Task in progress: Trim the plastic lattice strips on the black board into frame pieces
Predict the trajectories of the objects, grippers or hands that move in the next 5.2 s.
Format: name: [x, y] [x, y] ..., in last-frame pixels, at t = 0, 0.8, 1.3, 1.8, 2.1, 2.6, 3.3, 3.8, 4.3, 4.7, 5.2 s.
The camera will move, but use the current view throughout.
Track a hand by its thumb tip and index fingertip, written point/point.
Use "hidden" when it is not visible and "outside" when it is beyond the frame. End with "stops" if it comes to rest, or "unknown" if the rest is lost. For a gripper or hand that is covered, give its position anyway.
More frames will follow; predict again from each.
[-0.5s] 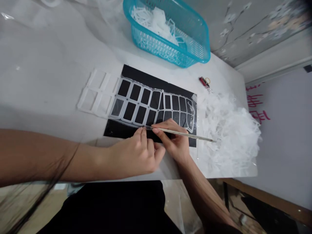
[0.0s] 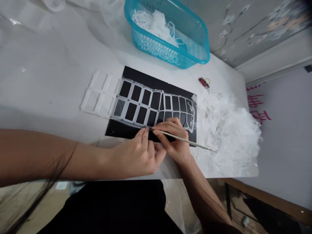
slim white craft knife: [182, 139] [176, 137] [229, 90] [207, 126] [205, 102] [176, 104] [180, 107] [172, 115] [243, 88] [216, 137] [203, 136]
white plastic lattice strip: [142, 106] [142, 104] [141, 104] [145, 103] [142, 104] [138, 101] [138, 101] [138, 101] [142, 101] [149, 102] [153, 109]
bunch of white plastic frame pieces: hidden hidden [160, 146] [159, 130] [142, 192] [141, 168] [139, 148] [141, 147] [151, 138] [161, 133] [97, 104]
left hand: [150, 150]/[155, 147] [152, 145]/[155, 144] [154, 134]/[159, 134] [154, 120]/[169, 118] [163, 168]/[158, 163] [147, 123]/[147, 125] [149, 121]/[145, 123] [150, 123]/[149, 119] [148, 121]/[150, 122] [154, 126]/[175, 123] [101, 93]/[118, 93]
right hand: [156, 131]/[152, 130] [159, 122]/[151, 119] [194, 83]/[190, 85] [181, 128]/[179, 128] [178, 98]/[174, 98] [152, 104]/[150, 103] [153, 105]/[150, 105] [152, 104]/[148, 101] [169, 81]/[168, 78] [186, 133]/[181, 132] [200, 122]/[201, 123]

